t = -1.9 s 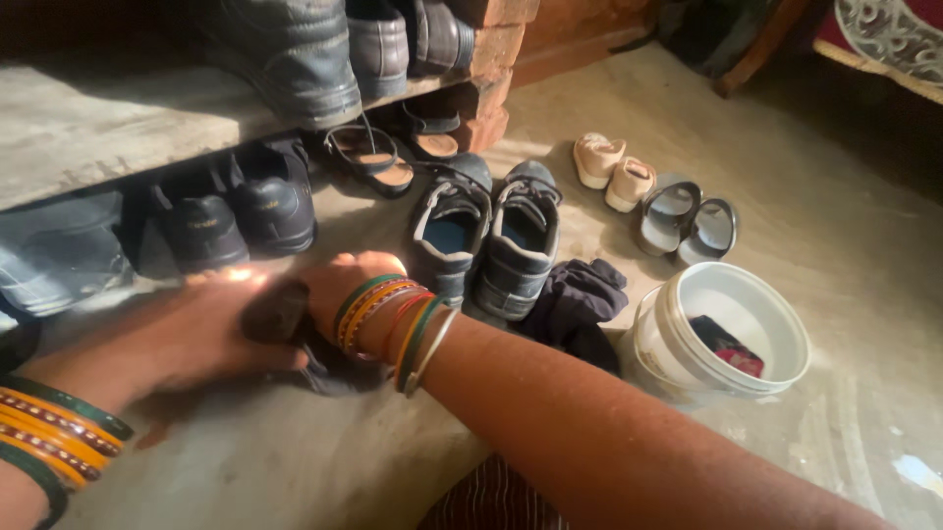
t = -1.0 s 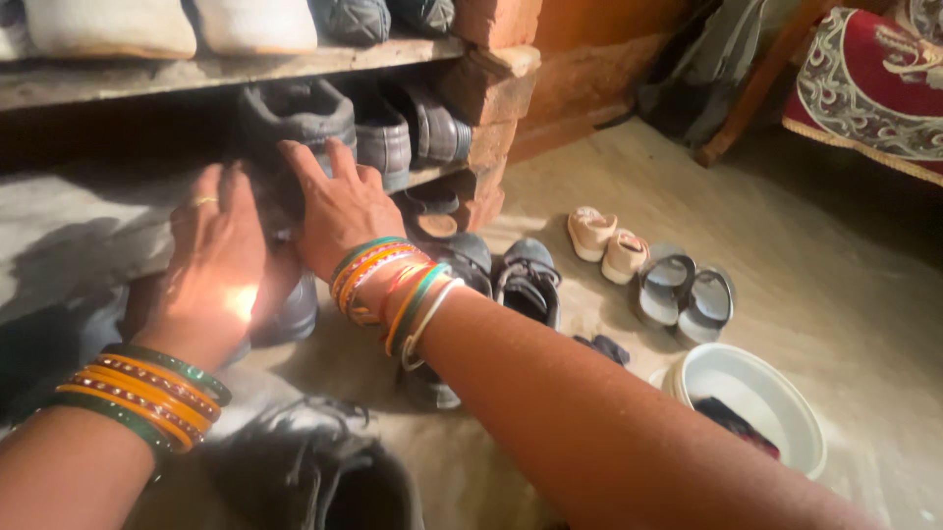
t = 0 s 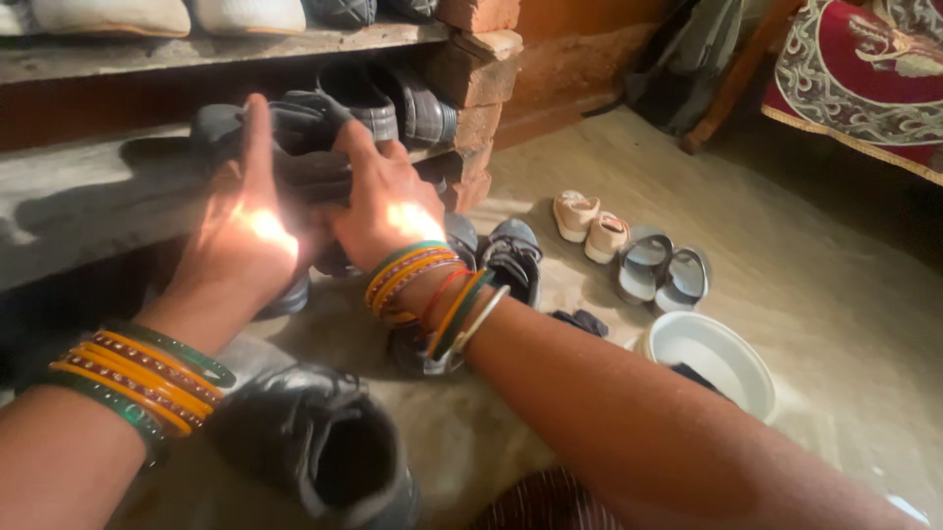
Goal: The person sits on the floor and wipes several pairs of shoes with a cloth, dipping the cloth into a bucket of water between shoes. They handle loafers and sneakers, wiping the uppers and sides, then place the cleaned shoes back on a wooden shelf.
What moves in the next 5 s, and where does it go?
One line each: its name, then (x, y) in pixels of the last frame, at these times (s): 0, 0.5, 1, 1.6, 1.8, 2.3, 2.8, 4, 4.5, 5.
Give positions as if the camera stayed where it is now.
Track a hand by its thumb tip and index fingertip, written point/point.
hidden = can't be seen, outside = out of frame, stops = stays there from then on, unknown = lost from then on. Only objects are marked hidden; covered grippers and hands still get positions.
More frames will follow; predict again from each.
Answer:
black lace-up work shoe: (317, 442) (317, 442) (307, 429) (300, 430) (255, 450) outside outside (247, 364) hidden hidden
black lace-up work shoe: (290, 155) (347, 283) (333, 291) (333, 290) (316, 318) (286, 425) (250, 428) hidden (207, 426) (207, 426)
left hand: (318, 224)/(242, 92) (382, 390)/(326, 240) (346, 454)/(282, 344) (282, 443)/(290, 376) (211, 473)/(226, 400) outside/(117, 488) outside/(138, 448) (330, 188)/(300, 113) (369, 169)/(344, 110) (369, 162)/(352, 115)
right hand: (321, 216)/(343, 143) (386, 379)/(430, 300) (393, 385)/(442, 303) (400, 382)/(446, 300) (377, 443)/(415, 356) outside/(371, 501) outside (341, 152)/(341, 99) (358, 147)/(376, 82) (404, 127)/(375, 61)

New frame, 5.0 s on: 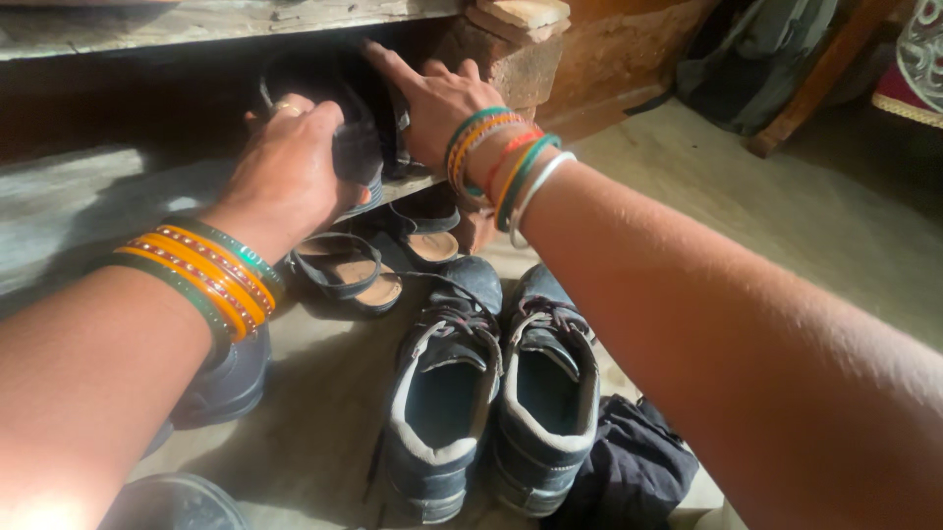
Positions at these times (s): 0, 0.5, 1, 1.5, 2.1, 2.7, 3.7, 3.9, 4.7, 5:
dark brown leather loafer: (332, 125) (331, 120) (327, 122) (513, 179) outside outside outside outside stops
dark brown leather loafer: (386, 103) (389, 100) (403, 102) (608, 164) outside outside outside stops
left hand: (365, 194)/(340, 126) (348, 173)/(343, 129) (383, 229)/(353, 153) (525, 340)/(490, 167) outside outside outside outside outside/(827, 482) outside/(876, 503)
right hand: (417, 140)/(373, 45) (408, 164)/(379, 87) (422, 205)/(413, 93) (624, 294)/(636, 115) outside outside outside outside outside outside/(663, 526)

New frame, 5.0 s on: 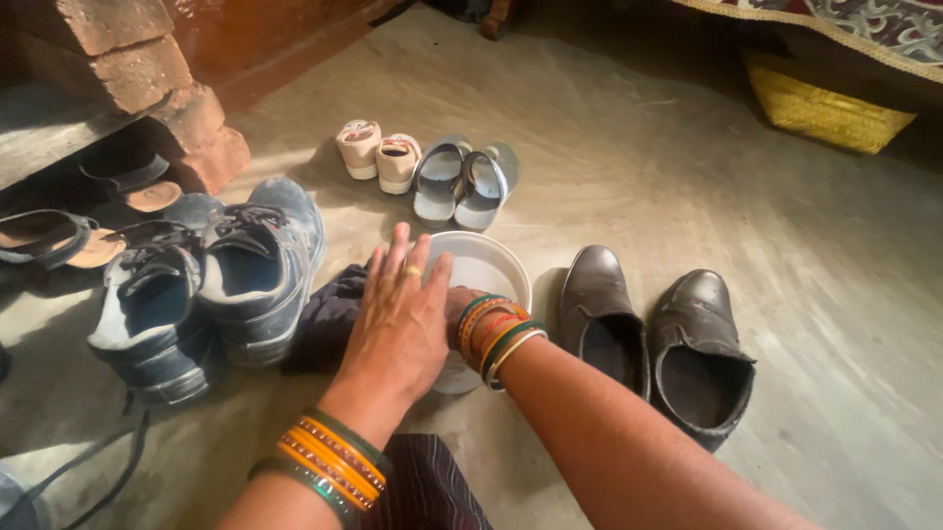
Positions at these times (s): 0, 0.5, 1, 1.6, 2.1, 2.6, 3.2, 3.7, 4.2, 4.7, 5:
dark patterned wiping cloth: hidden hidden (433, 243) hidden hidden hidden (379, 177) outside outside outside outside
left hand: (431, 300)/(442, 251) (427, 276)/(432, 243) (390, 207)/(421, 237) (417, 240)/(440, 249) (410, 256)/(420, 267) (417, 249)/(426, 265) (356, 145)/(374, 137) outside outside outside outside
right hand: (413, 348)/(411, 338) (424, 341)/(422, 326) (440, 206)/(428, 213) (436, 231)/(446, 228) (436, 231)/(440, 259) (441, 227)/(441, 249) (385, 146)/(388, 116) outside outside outside outside

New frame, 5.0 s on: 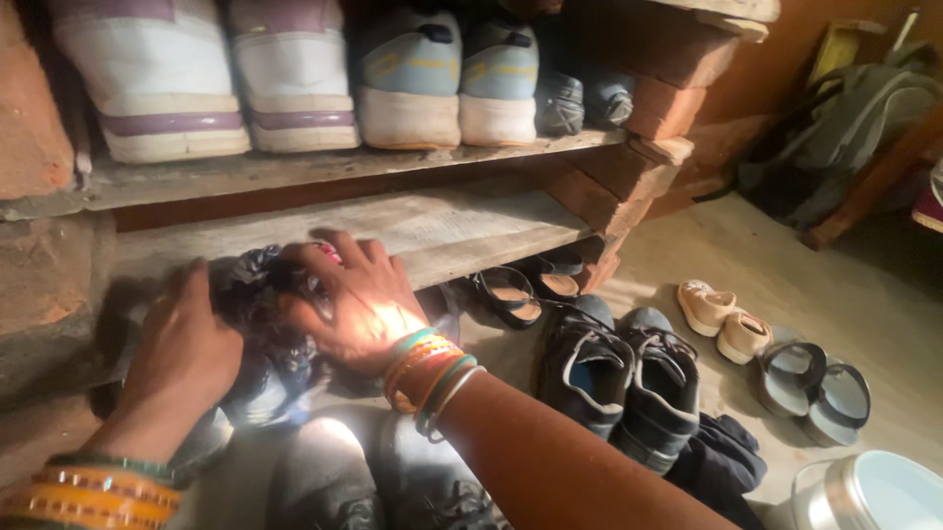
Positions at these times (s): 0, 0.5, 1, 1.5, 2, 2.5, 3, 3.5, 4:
dark patterned wiping cloth: (268, 317) (283, 271) (253, 245) (182, 254) (196, 258) (268, 271) (248, 254) (235, 243) (214, 276)
left hand: (214, 319)/(191, 261) (223, 316)/(186, 274) (238, 314)/(188, 262) (229, 290)/(154, 251) (221, 257)/(145, 243) (302, 351)/(220, 278) (265, 319)/(224, 269) (212, 299)/(158, 238) (189, 269)/(140, 243)
right hand: (291, 316)/(287, 257) (290, 281)/(272, 266) (237, 270)/(245, 229) (186, 314)/(168, 272) (214, 317)/(179, 268) (268, 232)/(275, 225) (264, 302)/(263, 240) (199, 272)/(200, 239) (215, 334)/(191, 299)

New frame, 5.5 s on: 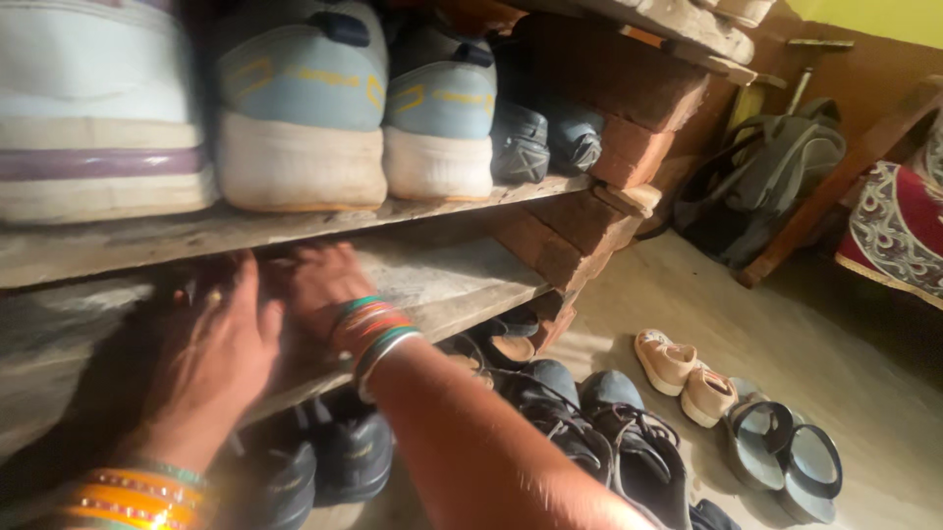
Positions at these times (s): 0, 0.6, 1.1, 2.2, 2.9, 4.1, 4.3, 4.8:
dark patterned wiping cloth: (283, 275) (353, 254) (357, 259) (439, 255) (468, 216) (294, 277) (282, 262) (192, 392)
left hand: (269, 305)/(250, 257) (286, 309)/(265, 270) (327, 297)/(310, 262) (357, 283)/(340, 257) (430, 252)/(405, 225) (121, 353)/(83, 293) (97, 350)/(35, 294) (57, 364)/outside
right hand: (289, 292)/(289, 268) (379, 274)/(368, 262) (395, 307)/(368, 275) (376, 281)/(370, 247) (461, 222)/(459, 217) (251, 312)/(286, 259) (230, 287)/(273, 240) outside/(19, 338)

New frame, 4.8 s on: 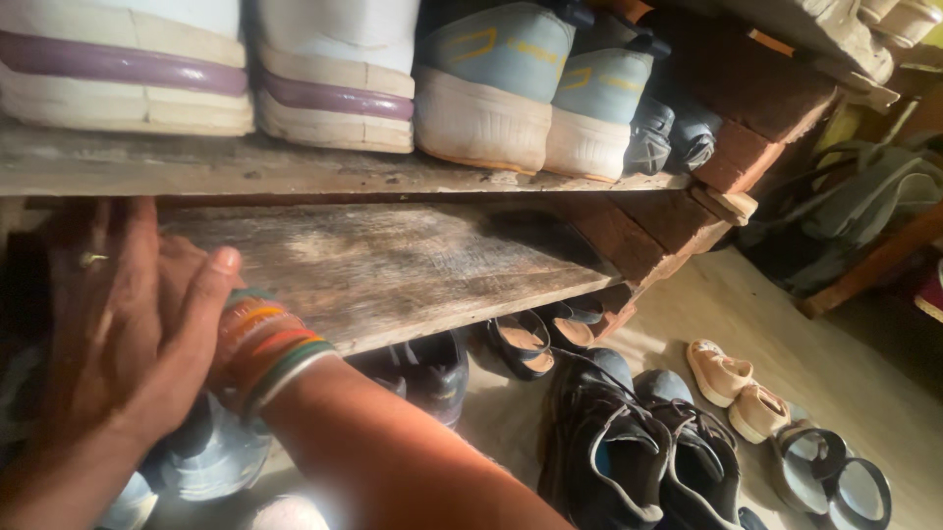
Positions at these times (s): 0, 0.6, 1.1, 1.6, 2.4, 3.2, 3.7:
dark patterned wiping cloth: (294, 314) (138, 503) (466, 321) (884, 441) outside hidden hidden
left hand: (227, 262)/(140, 177) (96, 282)/(29, 200) (305, 370)/(269, 233) (877, 513)/(788, 306) outside outside outside
right hand: (137, 283)/(153, 243) (42, 446)/(45, 402) (481, 343)/(445, 328) (899, 470)/(870, 423) outside outside outside

